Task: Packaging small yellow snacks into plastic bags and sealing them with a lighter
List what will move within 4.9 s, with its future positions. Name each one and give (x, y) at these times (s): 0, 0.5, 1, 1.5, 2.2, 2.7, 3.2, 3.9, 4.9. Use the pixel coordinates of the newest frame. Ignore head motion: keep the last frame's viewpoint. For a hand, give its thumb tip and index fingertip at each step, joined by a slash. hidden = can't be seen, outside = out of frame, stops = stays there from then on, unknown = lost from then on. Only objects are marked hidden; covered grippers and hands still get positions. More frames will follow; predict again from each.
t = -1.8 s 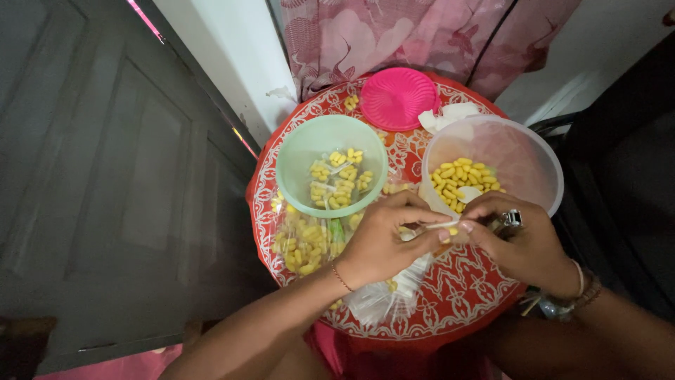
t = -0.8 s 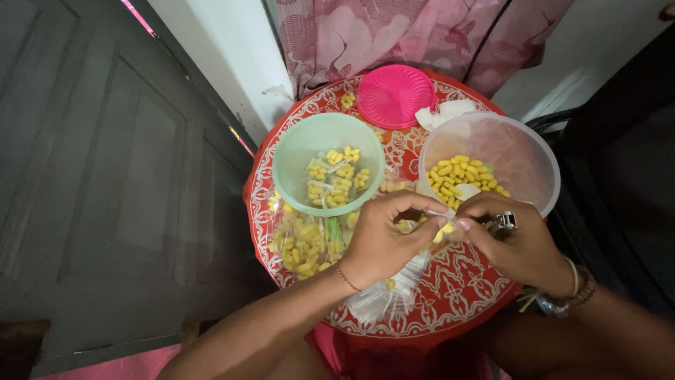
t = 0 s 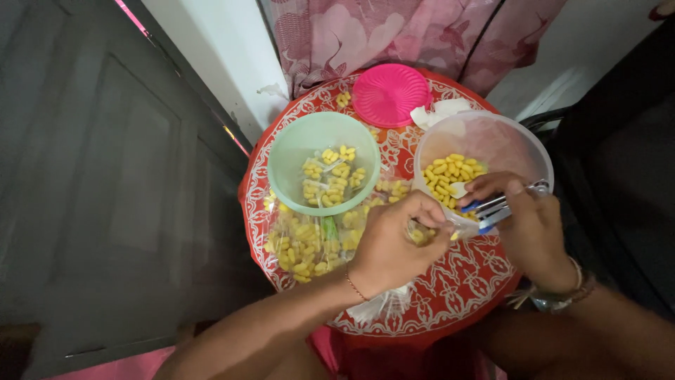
small metal and blue stapler: (502, 205) (502, 212) (499, 209) (500, 211) (512, 207) (518, 203) stops
small plastic bag of yellow snacks: (438, 228) (451, 231) (454, 236) (459, 239) (478, 242) (479, 236) (477, 237) (475, 234) (482, 237)
left hand: (450, 231)/(440, 223) (467, 231)/(459, 226) (473, 237)/(465, 227) (475, 235)/(466, 226) (492, 260)/(486, 216) (483, 244)/(489, 218) (488, 244)/(493, 221) (482, 239)/(492, 226) (486, 250)/(477, 231)
right hand: (513, 180)/(474, 199) (515, 178)/(477, 211) (513, 174)/(492, 204) (512, 170)/(493, 206) (524, 163)/(503, 203) (533, 164)/(512, 197) (531, 162)/(511, 196) (535, 166)/(507, 194) (533, 164)/(513, 195)

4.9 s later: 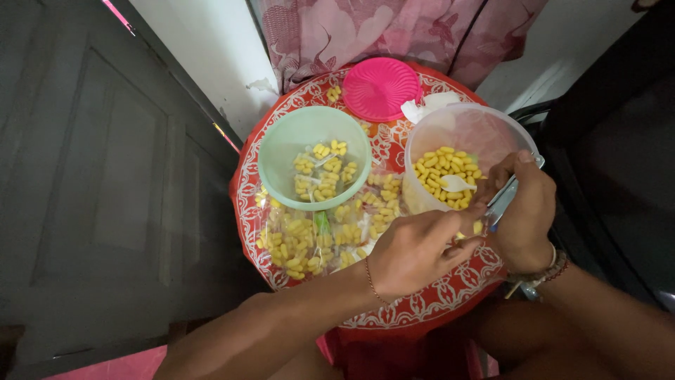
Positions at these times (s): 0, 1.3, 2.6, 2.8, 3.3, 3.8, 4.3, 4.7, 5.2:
small metal and blue stapler: (506, 195) (498, 191) (492, 199) (493, 199) (488, 199) (489, 199) (489, 200) (469, 214) (464, 220)
small plastic bag of yellow snacks: (471, 228) (400, 192) hidden hidden hidden hidden hidden hidden hidden
small plastic bag of yellow snacks: hidden (373, 268) (373, 268) (373, 268) (373, 268) (376, 271) (386, 255) (399, 233) (413, 226)
left hand: (475, 241)/(467, 223) (397, 197)/(397, 161) (384, 199)/(391, 198) (371, 264)/(358, 251) (360, 260)/(349, 260) (358, 256)/(355, 257) (373, 251)/(370, 248) (386, 237)/(394, 218) (408, 222)/(418, 196)
right hand: (521, 155)/(501, 186) (510, 158)/(487, 182) (500, 165)/(479, 189) (499, 164)/(481, 188) (494, 165)/(478, 183) (495, 165)/(478, 186) (497, 169)/(477, 193) (448, 212)/(442, 212) (430, 225)/(437, 221)

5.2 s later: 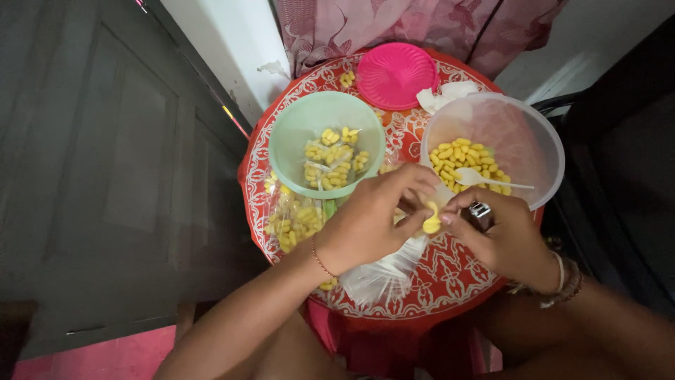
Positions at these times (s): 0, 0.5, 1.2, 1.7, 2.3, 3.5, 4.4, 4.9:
small metal and blue stapler: (481, 213) (485, 210) (478, 209) (486, 210) (493, 207) (512, 193) (476, 210) (469, 204)
small plastic bag of yellow snacks: (432, 217) (434, 214) (436, 216) (438, 222) (442, 221) (458, 210) (432, 240) (423, 235)
left hand: (425, 214)/(437, 186) (425, 211)/(430, 200) (437, 230)/(437, 198) (435, 226)/(437, 212) (439, 213)/(440, 206) (446, 206)/(449, 181) (430, 222)/(430, 214) (390, 263)/(392, 241)
right hand: (446, 217)/(453, 213) (444, 215)/(448, 209) (446, 212)/(448, 204) (456, 212)/(454, 208) (457, 210)/(460, 210) (469, 201)/(469, 187) (441, 219)/(441, 214) (433, 214)/(432, 214)

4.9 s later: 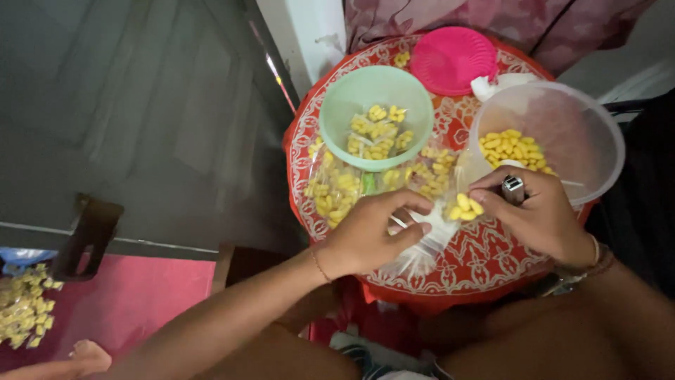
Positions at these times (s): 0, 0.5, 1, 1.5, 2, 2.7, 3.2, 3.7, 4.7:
small metal and blue stapler: (513, 188) (492, 186) (496, 167) (488, 194) (481, 205) (480, 204) (483, 207) (481, 204) (473, 205)
small plastic bag of yellow snacks: (464, 205) (446, 202) (444, 179) (434, 193) (433, 190) (433, 185) (432, 189) (431, 191) (431, 199)
left hand: (426, 229)/(431, 210) (446, 182)/(453, 175) (436, 166)/(426, 152) (422, 180)/(424, 168) (421, 185)/(423, 172) (421, 186)/(423, 177) (415, 183)/(414, 182) (417, 184)/(418, 180) (415, 194)/(421, 185)
right hand: (473, 194)/(473, 193) (457, 188)/(457, 185) (456, 165)/(458, 162) (451, 190)/(469, 188) (445, 203)/(446, 188) (447, 198)/(449, 194) (454, 200)/(453, 208) (450, 194)/(448, 189) (445, 197)/(443, 193)

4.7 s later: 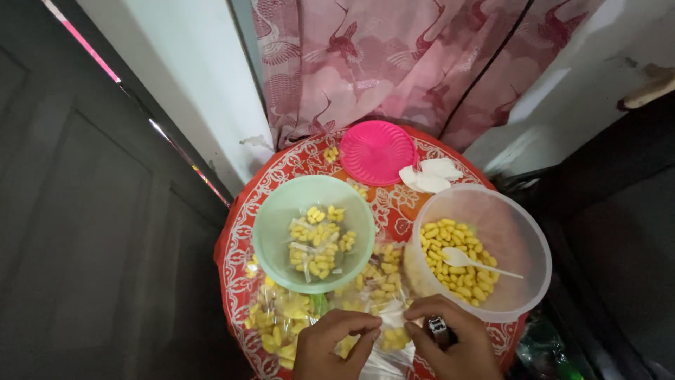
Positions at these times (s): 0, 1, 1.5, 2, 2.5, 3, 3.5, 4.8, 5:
small metal and blue stapler: (438, 329) (448, 326) (447, 328) (443, 328) (440, 331) (434, 345) (440, 348) (453, 336) (453, 330)
right hand: (406, 322)/(404, 319) (410, 326)/(415, 325) (408, 325)/(411, 322) (409, 325)/(412, 323) (407, 327)/(412, 319) (426, 325)/(409, 320) (415, 323)/(413, 322) (415, 329)/(420, 318) (420, 328)/(424, 327)

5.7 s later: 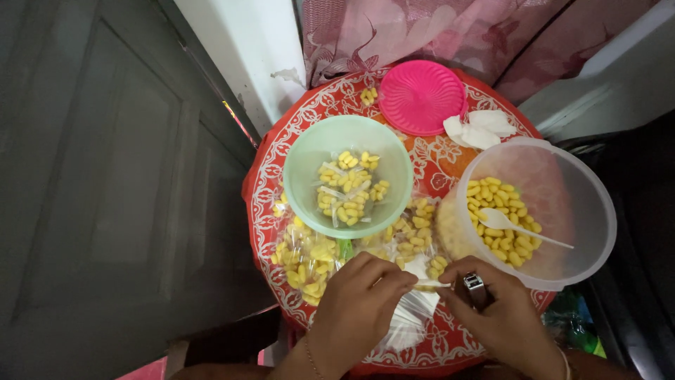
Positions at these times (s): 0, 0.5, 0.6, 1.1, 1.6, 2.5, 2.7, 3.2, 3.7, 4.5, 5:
small metal and blue stapler: (475, 286) (466, 292) (476, 294) (483, 280) (465, 281) (466, 281) (464, 280) (468, 283) (476, 291) (471, 303) (469, 304)
small plastic bag of yellow snacks: (428, 285) (425, 284) (426, 284) (423, 290) (418, 289) (416, 292) (417, 296) (419, 300) (421, 303) (425, 332) (427, 334)
left hand: (409, 284)/(412, 281) (399, 283)/(412, 281) (406, 281)/(415, 276) (419, 286)/(418, 281) (412, 282)/(411, 281) (413, 281)/(409, 286) (412, 284)/(412, 288) (418, 287)/(417, 289) (420, 300)/(421, 308) (440, 318)/(432, 328) (443, 322)/(437, 329)
right hand: (439, 291)/(444, 287) (441, 290)/(442, 283) (439, 291)/(443, 290) (439, 281)/(448, 281) (430, 285)/(434, 283) (426, 285)/(437, 286) (428, 289)/(435, 285) (429, 289)/(436, 286) (471, 258)/(455, 269) (486, 272)/(466, 291) (479, 275)/(469, 295)

